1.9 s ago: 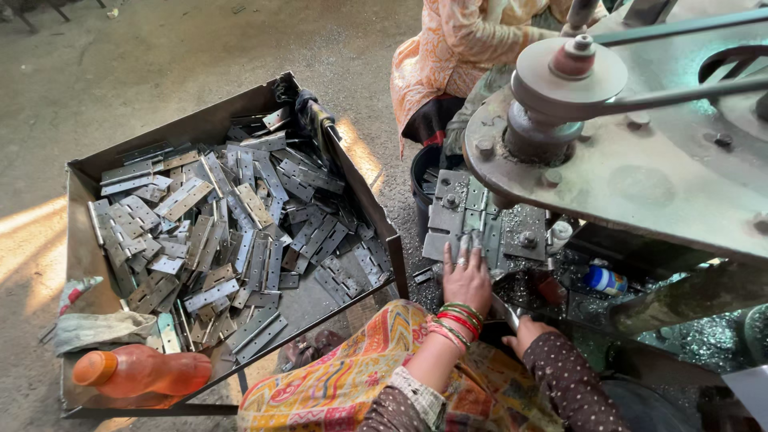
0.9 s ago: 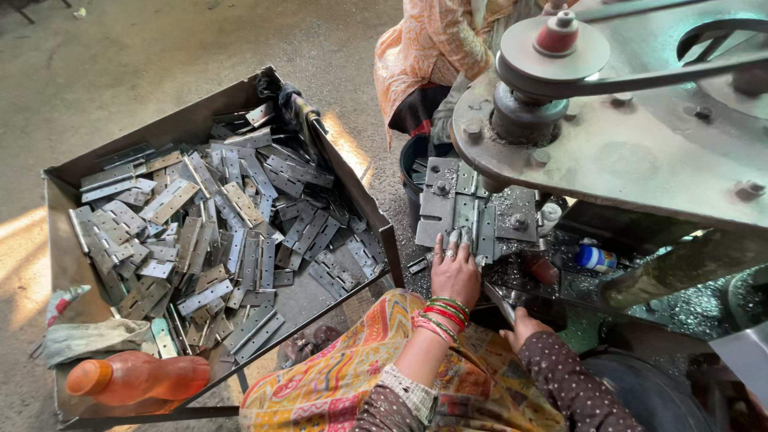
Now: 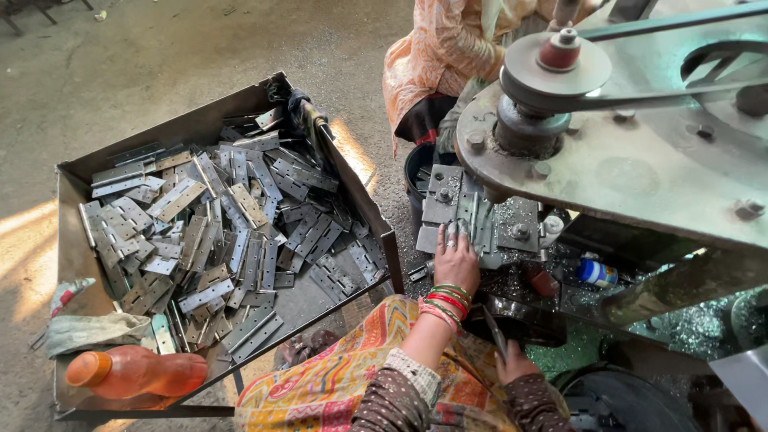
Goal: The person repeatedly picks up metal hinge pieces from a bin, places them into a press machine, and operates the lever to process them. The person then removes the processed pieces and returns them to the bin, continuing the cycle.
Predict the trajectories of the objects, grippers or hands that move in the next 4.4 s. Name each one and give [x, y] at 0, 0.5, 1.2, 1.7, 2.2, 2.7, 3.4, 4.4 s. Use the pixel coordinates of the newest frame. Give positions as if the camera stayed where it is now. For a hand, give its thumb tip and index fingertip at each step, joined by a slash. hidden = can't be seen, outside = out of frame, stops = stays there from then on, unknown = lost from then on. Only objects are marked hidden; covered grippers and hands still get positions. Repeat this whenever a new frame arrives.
metal press lever handle: [496, 334] [500, 326] [496, 341] [502, 317] [507, 320] [506, 317] [501, 315] [500, 341]
steel butt hinge: [474, 226] [477, 210] [472, 208] [475, 231] [487, 243] [462, 234] [479, 238] [475, 224]
left hand: [473, 251]/[466, 231] [472, 241]/[469, 230] [472, 228]/[470, 223] [478, 265]/[471, 257] [497, 254]/[480, 249] [467, 257]/[449, 232] [480, 267]/[473, 251] [475, 256]/[468, 238]
right hand: [495, 349]/[510, 336] [497, 343]/[515, 333] [494, 357]/[511, 346] [520, 325]/[529, 316] [523, 324]/[531, 315] [519, 327]/[528, 318] [514, 330]/[523, 325] [496, 361]/[514, 345]

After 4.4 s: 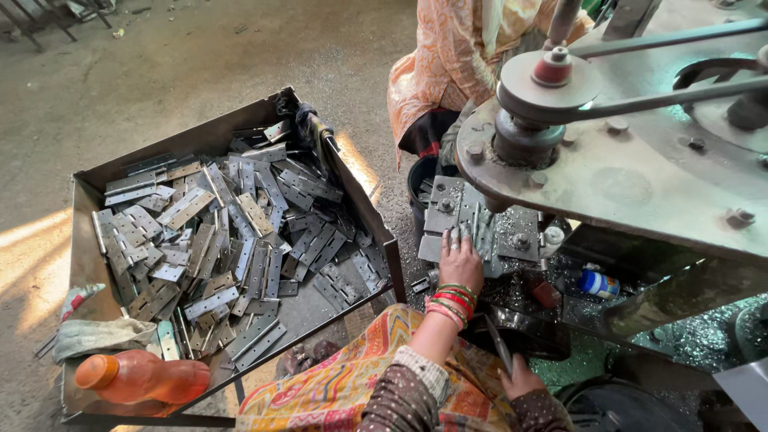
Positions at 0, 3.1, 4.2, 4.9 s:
metal press lever handle: [499, 344] hidden [510, 318] [512, 323]
steel butt hinge: [475, 227] [480, 195] stops
steel butt hinge: [265, 271] [285, 263] [382, 248] [421, 255]
left hand: [475, 258]/[468, 240] [299, 264]/[290, 268] [378, 253]/[373, 245] [412, 260]/[404, 250]

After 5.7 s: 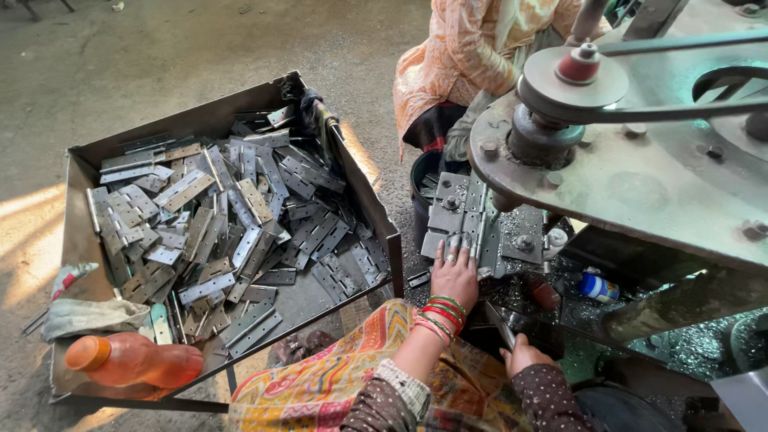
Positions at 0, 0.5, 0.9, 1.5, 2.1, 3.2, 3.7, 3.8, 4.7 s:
metal press lever handle: [500, 326] [500, 334] [499, 340] [500, 334] [504, 325] [501, 343] [515, 308] [511, 309] [508, 312]
steel butt hinge: [480, 240] [480, 237] [481, 242] [479, 228] [480, 218] [485, 212] [502, 257] [502, 258] [478, 237]
left hand: [473, 269]/[469, 256] [471, 271]/[467, 260] [470, 274]/[467, 262] [474, 260]/[468, 244] [476, 252]/[474, 243] [476, 232]/[474, 223] [490, 286]/[489, 270] [493, 284]/[491, 274] [458, 253]/[451, 225]
right hand: [503, 352]/[522, 352] [495, 359]/[513, 358] [495, 358]/[513, 353] [495, 354]/[514, 349] [494, 352]/[518, 346] [497, 351]/[514, 342] [521, 318]/[537, 312] [521, 319]/[536, 313] [514, 322]/[528, 312]

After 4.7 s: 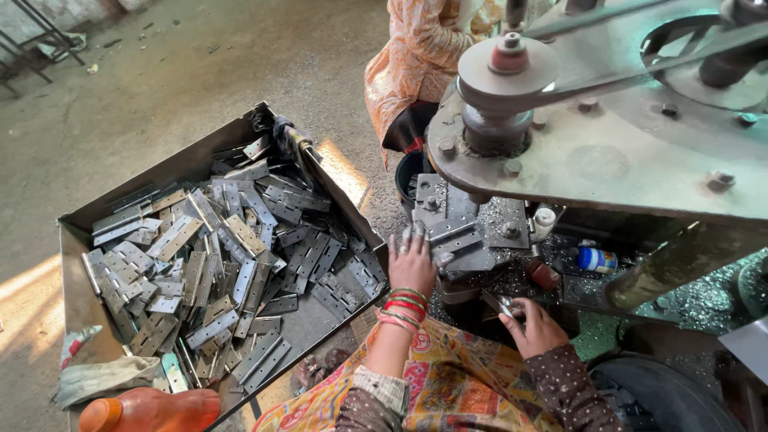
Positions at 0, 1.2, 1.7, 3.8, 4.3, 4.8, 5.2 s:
metal press lever handle: [498, 306] [500, 328] [498, 339] [522, 323] [517, 318] [513, 313] [508, 317]
steel butt hinge: [450, 239] [462, 245] [461, 241] [462, 197] stops
steel butt hinge: [244, 236] [244, 236] [244, 236] [244, 236] [244, 236] [230, 238] [228, 274]
left hand: [437, 257]/[425, 230] [460, 278]/[453, 269] [459, 277]/[451, 270] [410, 300]/[405, 267] [266, 286]/[248, 271] [255, 271]/[247, 257] [297, 289]/[257, 273]
right hand: [504, 316]/[518, 303] [498, 343]/[515, 323] [494, 359]/[512, 342] [486, 354]/[500, 338] unknown

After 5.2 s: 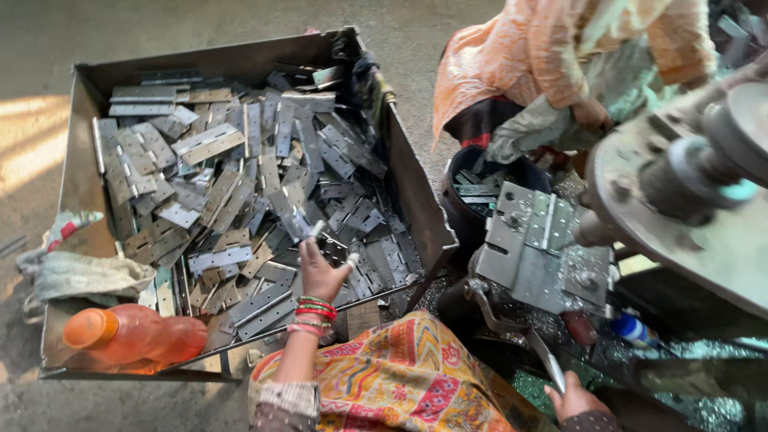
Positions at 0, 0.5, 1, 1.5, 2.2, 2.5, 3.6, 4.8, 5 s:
metal press lever handle: [547, 360] [544, 361] [546, 360] [532, 388] [535, 380] [539, 361] [542, 374] [551, 360] [558, 366]
steel butt hinge: [294, 217] [531, 245] [565, 279] [560, 284] [561, 264] [561, 243] [553, 239] [537, 257] [540, 268]
left hand: [357, 259]/[321, 226] [547, 294]/[531, 245] [573, 323]/[546, 293] [553, 315]/[544, 292] [551, 291]/[544, 273] [548, 285]/[543, 271] [547, 271]/[542, 265] [561, 297]/[555, 276] [543, 295]/[536, 263]
right hand: [545, 388]/[566, 380] [541, 389]/[562, 387] [543, 391]/[565, 388] [528, 401]/[545, 397] [525, 397]/[543, 389] [527, 388]/[550, 389] [537, 390]/[553, 390] [562, 378]/[578, 369] [563, 380]/[578, 373]

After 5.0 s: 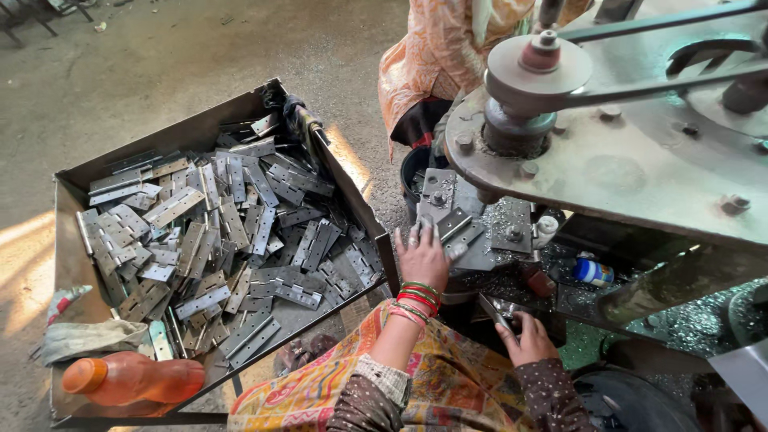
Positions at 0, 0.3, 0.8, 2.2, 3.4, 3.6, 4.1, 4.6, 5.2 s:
metal press lever handle: [496, 316] [495, 321] [493, 336] [493, 336] [515, 317] [510, 316] [510, 314] [506, 323] [500, 325]
steel butt hinge: [454, 233] [470, 244] [467, 235] [468, 212] [473, 195] stops
steel butt hinge: hidden hidden hidden hidden hidden hidden hidden [333, 274] [456, 255]
left hand: [451, 253]/[438, 228] [462, 267]/[457, 255] [460, 262]/[454, 249] [463, 241]/[459, 222] [316, 288]/[276, 263] [306, 283]/[272, 258] [308, 286]/[302, 269] [341, 289]/[345, 278] [474, 272]/[467, 251]
right hand: [499, 326]/[518, 317] [496, 328]/[514, 319] [483, 363]/[503, 340] [487, 356]/[509, 340] [488, 335]/[503, 328] [492, 332]/[507, 326] [495, 332]/[512, 329] [498, 343]/[518, 340] [494, 348]/[516, 338]

